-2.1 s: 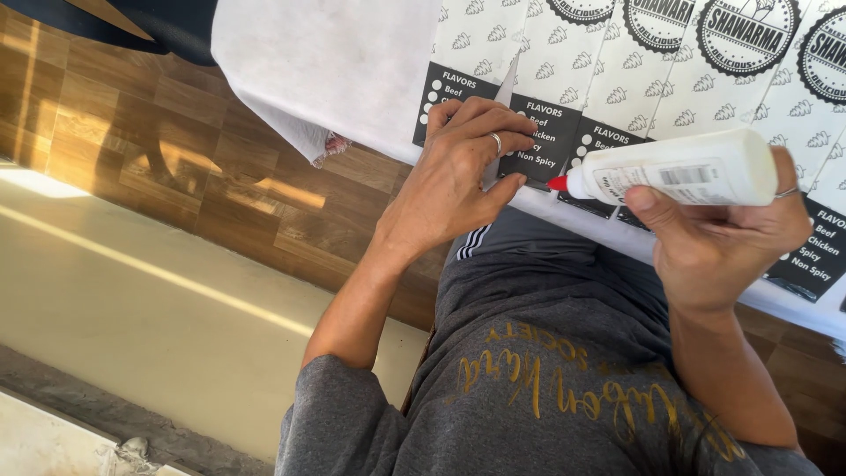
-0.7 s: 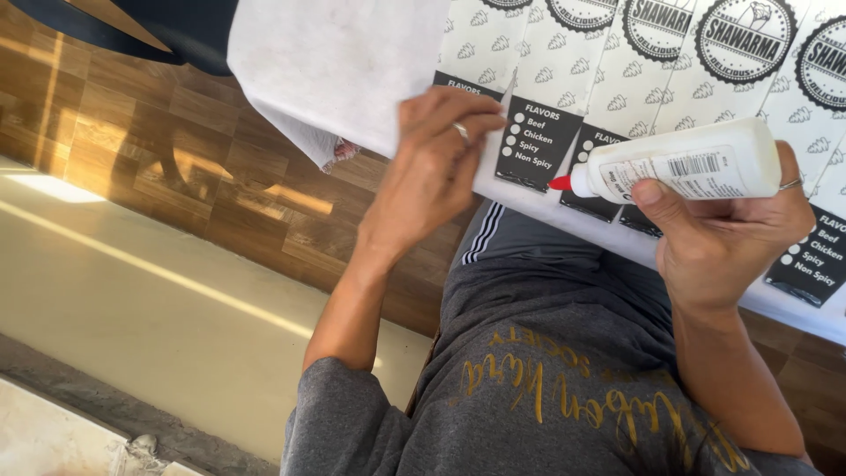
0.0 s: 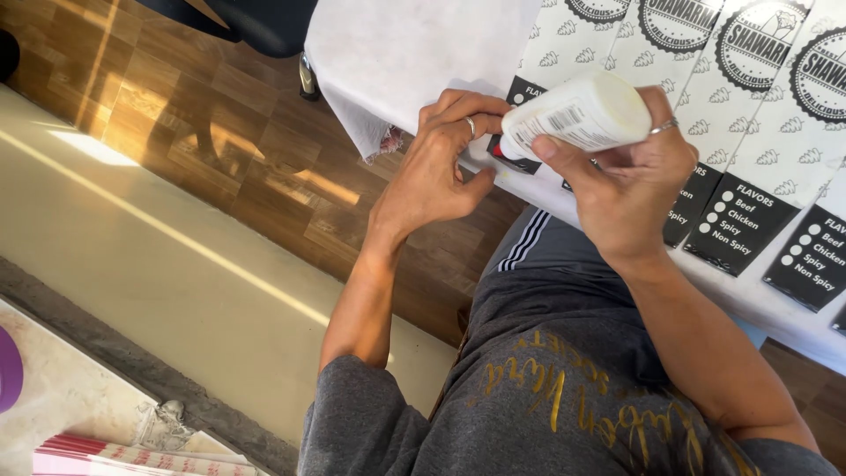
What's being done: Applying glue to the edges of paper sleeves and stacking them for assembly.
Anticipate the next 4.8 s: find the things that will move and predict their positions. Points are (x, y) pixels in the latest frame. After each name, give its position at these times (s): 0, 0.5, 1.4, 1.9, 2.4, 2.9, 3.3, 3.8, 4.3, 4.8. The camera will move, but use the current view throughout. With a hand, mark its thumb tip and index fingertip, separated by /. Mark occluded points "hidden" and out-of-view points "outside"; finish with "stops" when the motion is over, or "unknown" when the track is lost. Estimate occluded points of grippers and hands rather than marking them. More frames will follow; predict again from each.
white glue bottle with red tip: (576, 118) (640, 137) (570, 119) outside outside outside stops
left hand: (483, 173)/(513, 136) (505, 157)/(518, 136) (476, 151)/(510, 143) (504, 158)/(539, 162) outside outside outside outside outside outside
right hand: (541, 137)/(597, 119) (598, 151)/(664, 119) (539, 135)/(592, 107) outside outside outside outside outside outside outside

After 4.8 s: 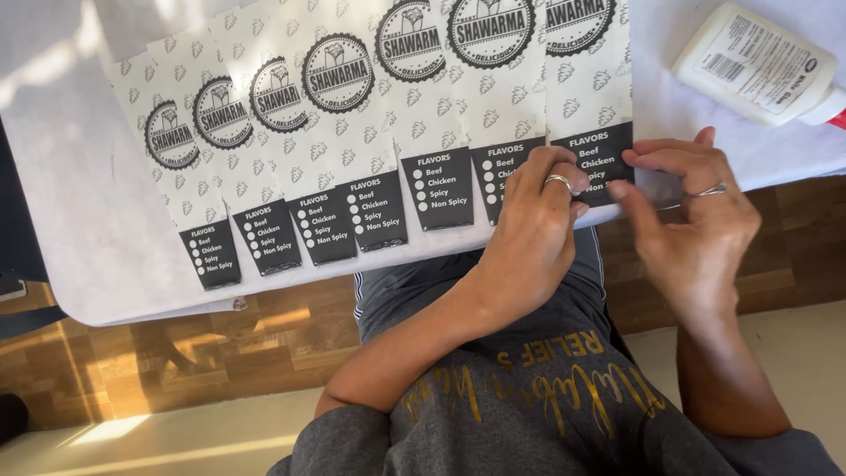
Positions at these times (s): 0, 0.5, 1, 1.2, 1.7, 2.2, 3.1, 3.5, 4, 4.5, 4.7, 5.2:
printed shawarma paper sleeve: (501, 86) (505, 86) (508, 93) (509, 94) (508, 97) (507, 98) (503, 105) stops
printed shawarma paper sleeve: (424, 99) (424, 99) (424, 99) (424, 99) (424, 99) (424, 99) (424, 99) (432, 117) (426, 125) (426, 125) (426, 126) (421, 129)
left hand: (569, 204)/(581, 189) (503, 230)/(505, 204) (487, 235)/(497, 225) (489, 226)/(495, 223) (502, 216)/(495, 222) (490, 213)/(487, 200) (454, 238)/(445, 220) (433, 245)/(431, 230) (420, 255)/(426, 249) (430, 236)/(431, 241) (435, 234)/(429, 248) (421, 235)/(415, 226)
right hand: (609, 180)/(637, 166) (537, 233)/(537, 202) (556, 221)/(546, 222) (546, 216)/(547, 215) (536, 206)/(547, 211) (541, 196)/(541, 192) (513, 208)/(490, 201) (462, 244)/(456, 224) (472, 239)/(471, 237) (468, 226)/(473, 228) (465, 221)/(473, 232) (470, 214)/(465, 218)

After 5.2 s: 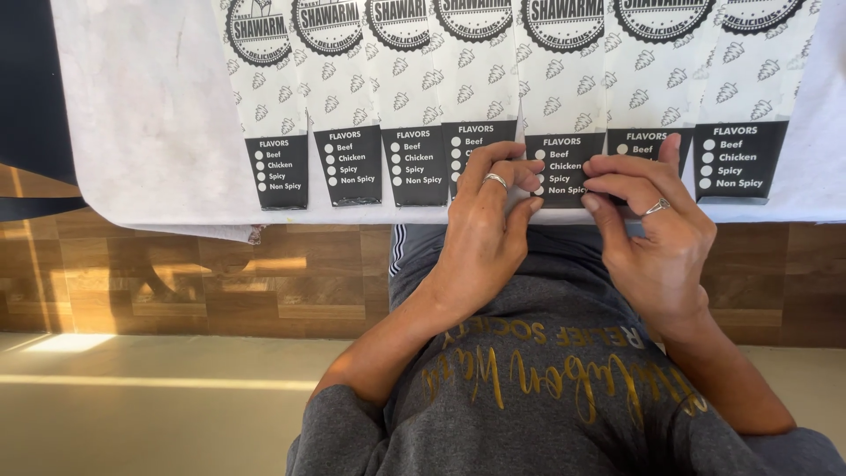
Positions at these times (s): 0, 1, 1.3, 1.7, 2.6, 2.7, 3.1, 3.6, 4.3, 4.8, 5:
printed shawarma paper sleeve: (477, 70) (477, 70) (481, 76) (484, 84) (485, 85) stops
left hand: (529, 195)/(530, 184) (488, 213)/(491, 199) (467, 212)/(472, 193) (458, 217)/(470, 212) (458, 199)/(457, 184) (452, 200)/(458, 185) (469, 195)/(466, 172) (462, 196)/(465, 172) (458, 193)/(456, 178) (489, 189)/(461, 172) (459, 192)/(462, 169)
right hand: (592, 182)/(589, 186) (562, 198)/(538, 184) (502, 213)/(501, 190) (508, 211)/(511, 206) (502, 188)/(507, 179) (511, 187)/(508, 181) (514, 188)/(510, 184) (526, 183)/(510, 181) (536, 231)/(507, 229) (563, 224)/(531, 233) (566, 221)/(534, 224)

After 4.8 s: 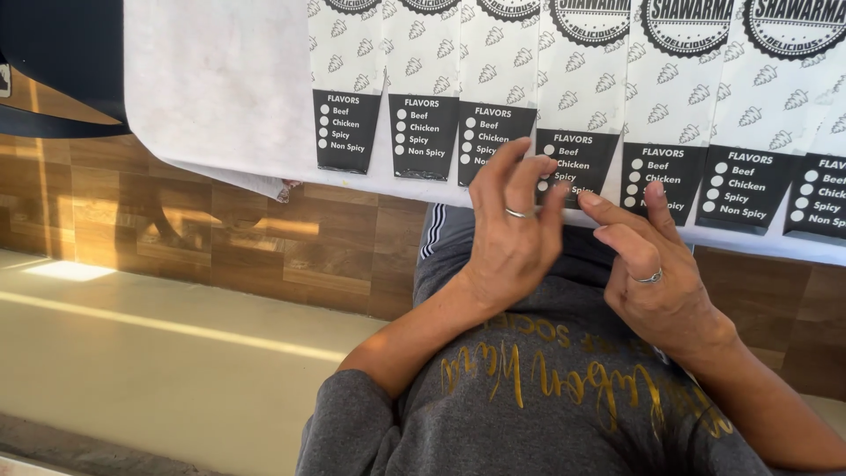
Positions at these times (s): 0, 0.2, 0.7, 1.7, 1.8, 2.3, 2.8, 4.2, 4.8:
left hand: (568, 186)/(548, 163) (535, 183)/(546, 160) (534, 184)/(537, 164) (531, 190)/(537, 165) (525, 192)/(542, 168) (465, 196)/(466, 167) (464, 206)/(462, 145) (450, 178)/(454, 154) (478, 180)/(440, 163)
right hand: (639, 234)/(607, 238) (644, 232)/(615, 230) (620, 229)/(593, 226) (585, 191)/(600, 189) (597, 192)/(604, 191) (496, 204)/(499, 181) (501, 207)/(503, 200) (507, 177)/(508, 184) (517, 221)/(510, 222)

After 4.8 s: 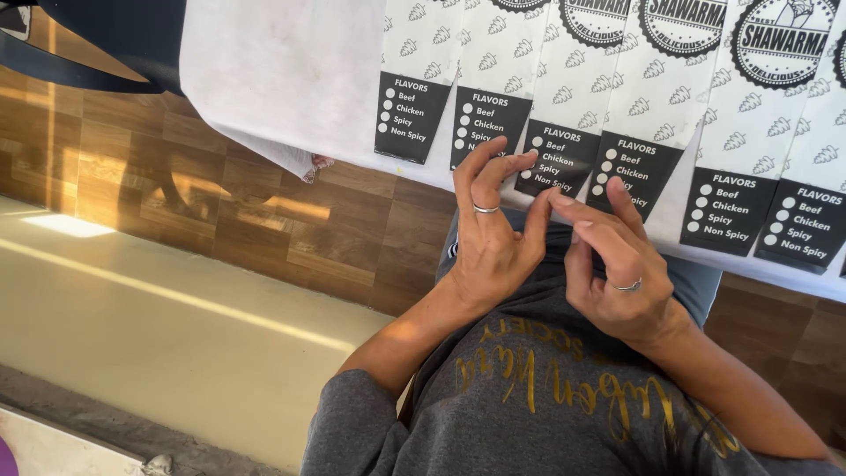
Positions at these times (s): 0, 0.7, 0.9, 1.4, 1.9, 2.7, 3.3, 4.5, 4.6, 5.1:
left hand: (544, 185)/(515, 162) (517, 176)/(508, 153) (511, 174)/(510, 162) (518, 184)/(515, 159) (449, 180)/(453, 150) (443, 173)/(444, 167) (440, 161)/(440, 138) (444, 162)/(428, 142) (447, 162)/(431, 142) (444, 164)/(435, 146)
right hand: (583, 230)/(582, 231) (559, 224)/(561, 208) (590, 231)/(592, 224) (570, 217)/(587, 208) (486, 190)/(495, 165) (494, 176)/(495, 179) (474, 192)/(473, 178) (491, 213)/(470, 209) (505, 217)/(488, 217) (490, 224)/(484, 213)

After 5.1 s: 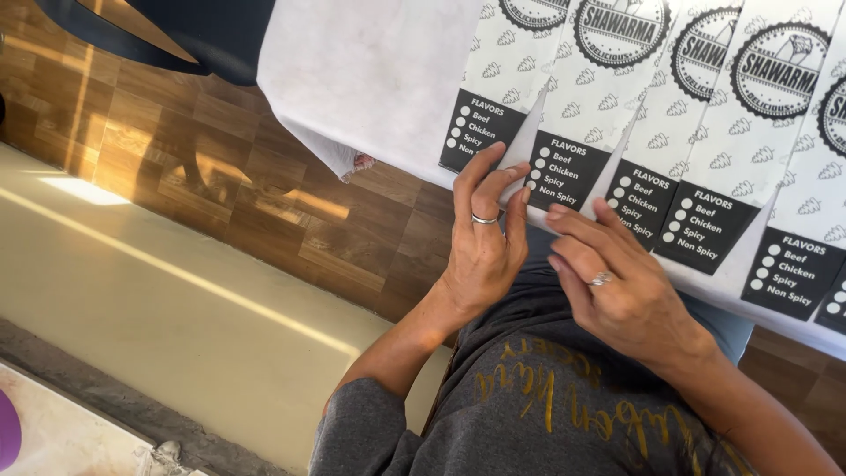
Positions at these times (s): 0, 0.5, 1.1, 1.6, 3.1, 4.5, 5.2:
printed shawarma paper sleeve: (512, 56) (512, 56) (513, 66) (515, 67) (510, 69) (526, 61) (585, 68)
left hand: (518, 189)/(517, 171) (464, 183)/(457, 159) (452, 185)/(456, 184) (453, 182)/(451, 177) (466, 165)/(444, 139) (448, 153)/(423, 145) (618, 274)/(620, 260)
right hand: (557, 254)/(555, 242) (530, 204)/(530, 184) (490, 195)/(494, 189) (499, 190)/(501, 192) (496, 174)/(496, 168) (533, 246)/(511, 233) outside

